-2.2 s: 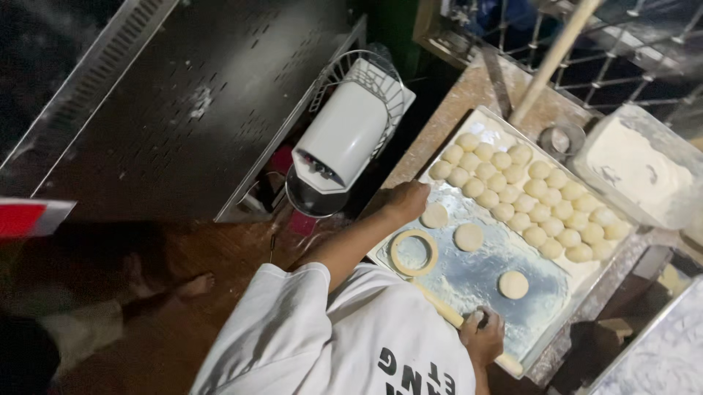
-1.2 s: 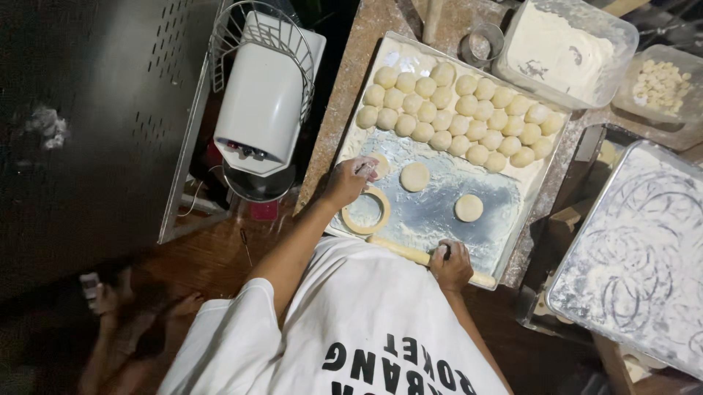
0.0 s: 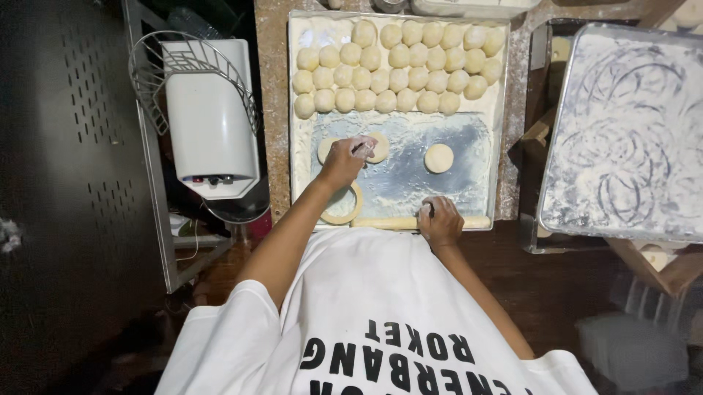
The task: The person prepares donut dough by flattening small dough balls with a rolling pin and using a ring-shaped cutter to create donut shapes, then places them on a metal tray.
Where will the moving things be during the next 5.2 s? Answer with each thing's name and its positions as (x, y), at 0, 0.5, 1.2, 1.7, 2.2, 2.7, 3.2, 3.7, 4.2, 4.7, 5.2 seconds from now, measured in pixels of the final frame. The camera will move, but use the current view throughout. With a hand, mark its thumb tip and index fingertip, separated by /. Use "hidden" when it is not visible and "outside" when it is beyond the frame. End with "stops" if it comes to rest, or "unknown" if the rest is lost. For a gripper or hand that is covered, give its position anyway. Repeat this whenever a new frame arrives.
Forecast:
small metal piping tip: (358, 148) (364, 150) (423, 157) (428, 157) (410, 154) (390, 191) stops
flat dough donut: (439, 158) (439, 158) (439, 158) (439, 158) (439, 158) (426, 165) (433, 173) (446, 159) (595, 70) (585, 53) (564, 58)
flat dough donut: (375, 147) (375, 147) (375, 147) (375, 147) (375, 147) (369, 148) (364, 154) (363, 156) (372, 175) (372, 185) (388, 170)
left hand: (368, 144)/(373, 142) (375, 147)/(379, 147) (446, 156)/(450, 156) (451, 157)/(452, 158) (430, 153)/(434, 153) (382, 160)/(389, 140) (361, 164)/(365, 148) (364, 155)/(362, 146) (369, 170)/(369, 165) (368, 179)/(366, 174) (385, 163)/(384, 161)
right hand: (425, 205)/(425, 204) (425, 204)/(425, 204) (426, 205)/(428, 206) (428, 203)/(431, 206) (439, 186)/(447, 178) (422, 174)/(437, 153) (433, 177)/(437, 162) (457, 159)/(447, 144) (616, 63)/(618, 51) (576, 73)/(586, 45) (563, 77)/(564, 56)

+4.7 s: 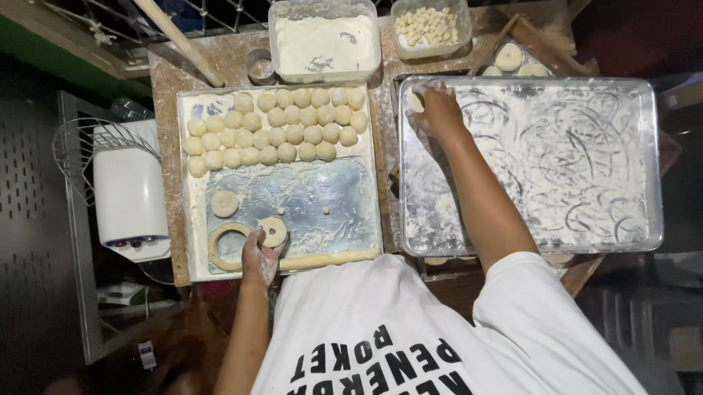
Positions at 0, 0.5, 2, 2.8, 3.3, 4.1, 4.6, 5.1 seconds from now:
flat dough donut: (271, 232) (281, 216) (420, 140) (423, 146) stops
flat dough donut: (224, 203) (224, 203) (224, 203) (234, 209) (258, 200) (239, 214) (248, 208) (393, 191)
tiny dough cutout: (325, 210) (325, 210) (325, 210) (325, 210) (307, 205) (290, 158) (442, 6) hidden
left hand: (260, 225)/(264, 222) (271, 210)/(275, 208) (289, 202)/(293, 192) (237, 218)/(226, 200) (259, 202)/(251, 181) (213, 199)/(231, 198) (220, 199)/(233, 195) (342, 180)/(363, 164)
right hand: (411, 116)/(414, 93) (413, 120)/(412, 103) (410, 156)/(411, 131) (337, 226)/(328, 205) (311, 219)/(305, 208) (287, 153)/(285, 160) (443, 7)/outside (410, 175)/(392, 167)

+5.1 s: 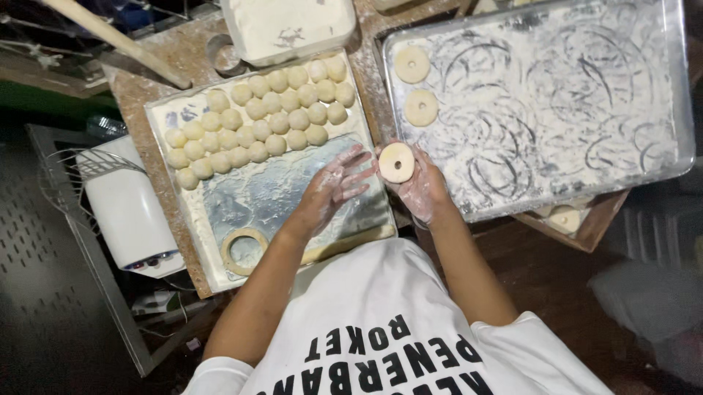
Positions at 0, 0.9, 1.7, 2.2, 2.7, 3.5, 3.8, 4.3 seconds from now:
flat dough donut: (397, 163) (427, 152) stops
round dough piece: (218, 101) (218, 101) (220, 104) (254, 20) (273, 62) (262, 131) (274, 170) (289, 182)
round dough piece: (242, 93) (242, 93) (253, 99) (259, 54) (326, 45) (314, 92) (337, 174) (334, 179)
left hand: (340, 171)/(359, 146) (277, 189)/(289, 175) (228, 108)/(215, 97) (253, 34)/(256, 14) (272, 67)/(274, 63) (265, 129)/(264, 114) (282, 164)/(276, 144) (270, 89)/(252, 86)
right hand: (411, 145)/(391, 140) (424, 169)/(433, 136) (249, 111)/(250, 107) (251, 74)/(255, 59) (316, 50)/(323, 44) (298, 96)/(309, 75) (319, 196)/(326, 173) (321, 194)/(328, 169)

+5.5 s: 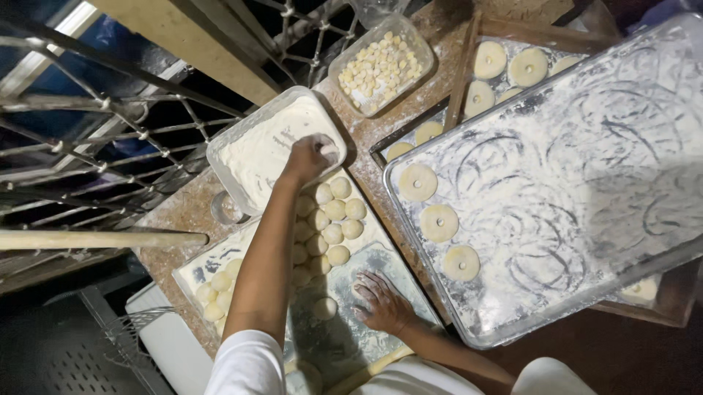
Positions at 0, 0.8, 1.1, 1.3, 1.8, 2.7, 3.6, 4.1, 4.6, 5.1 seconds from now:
wooden rolling pin: (373, 370) (373, 370) (373, 370) (373, 370) (373, 370) (373, 370) (373, 370) (373, 370) (369, 370) (330, 329)
round dough piece: (365, 290) (371, 265) (371, 265) (371, 270) (371, 283) (357, 302) stops
round dough piece: (326, 151) (291, 335) (295, 344) (288, 344) (282, 341) (282, 341) (297, 329) (296, 331) (300, 323) (300, 323)
left hand: (335, 156)/(332, 146) (310, 342)/(304, 320) (306, 349)/(290, 327) (293, 356)/(282, 331) (333, 337)/(323, 308) (331, 323)/(329, 302) (297, 344)/(292, 319) (299, 356)/(285, 328) (286, 394)/(276, 370) (283, 344)/(282, 341)
right hand: (354, 306)/(356, 286) (340, 327)/(330, 312) (335, 321)/(315, 310) (355, 310)/(334, 290) (377, 312)/(363, 288) (361, 321)/(347, 308) (362, 320)/(350, 304) (371, 327)/(356, 293) (401, 378)/(402, 342) (345, 314)/(363, 306)

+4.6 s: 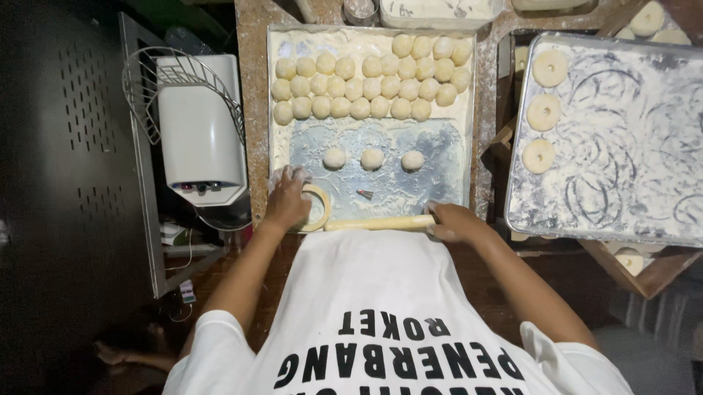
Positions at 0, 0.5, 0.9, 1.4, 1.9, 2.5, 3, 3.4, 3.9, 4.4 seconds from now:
wooden rolling pin: (387, 223) (376, 169) (377, 161) (379, 162) (381, 174) (378, 172) (387, 148) (377, 195) (383, 203) (383, 203)
left hand: (308, 199)/(308, 176) (336, 152)/(329, 153) (338, 141)/(330, 134) (361, 149)/(350, 114) (370, 181)/(344, 140) (369, 173)/(346, 129) (377, 128)/(353, 83) (357, 196)/(338, 154) (341, 171)/(334, 155) (328, 153)/(324, 146)
right hand: (424, 231)/(429, 213) (410, 153)/(421, 160) (414, 141)/(423, 145) (403, 145)/(421, 116) (400, 173)/(421, 143) (400, 168)/(420, 142) (415, 121)/(440, 91) (415, 178)/(435, 158) (389, 168)/(386, 154) (378, 154)/(379, 143)

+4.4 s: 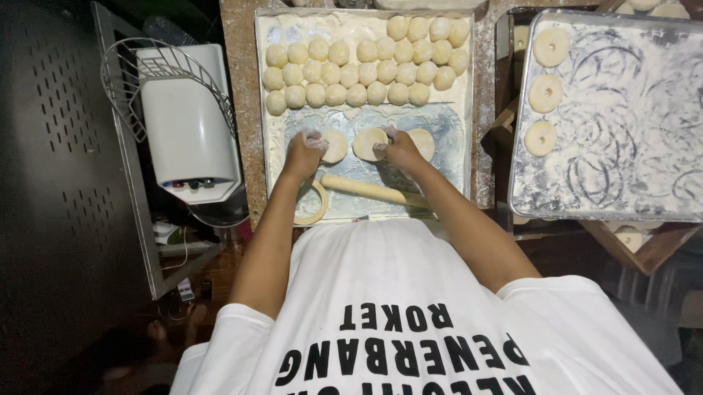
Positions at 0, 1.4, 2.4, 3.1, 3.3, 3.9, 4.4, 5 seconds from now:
wooden rolling pin: (380, 192) (383, 195) (373, 147) (383, 171) (390, 201) (393, 206) stops
wooden ring cutter: (305, 202) (305, 202) (305, 202) (305, 202) (298, 200) (323, 152) (310, 136) (320, 138)
round dough piece: (331, 145) (332, 149) (332, 149) (332, 149) (332, 149) (326, 152) (311, 137) (321, 137)
left hand: (324, 144)/(319, 137) (337, 176)/(332, 156) (365, 156)/(337, 108) (357, 224)/(345, 180) (322, 215)/(305, 172) (341, 170)/(313, 131) (334, 151)/(296, 120) (341, 160)/(300, 122)
right hand: (375, 143)/(376, 131) (423, 215)/(426, 194) (396, 154)/(425, 112) (407, 189)/(426, 158) (406, 196)/(417, 171) (413, 197)/(420, 192) (415, 197)/(422, 188) (414, 197)/(420, 186)

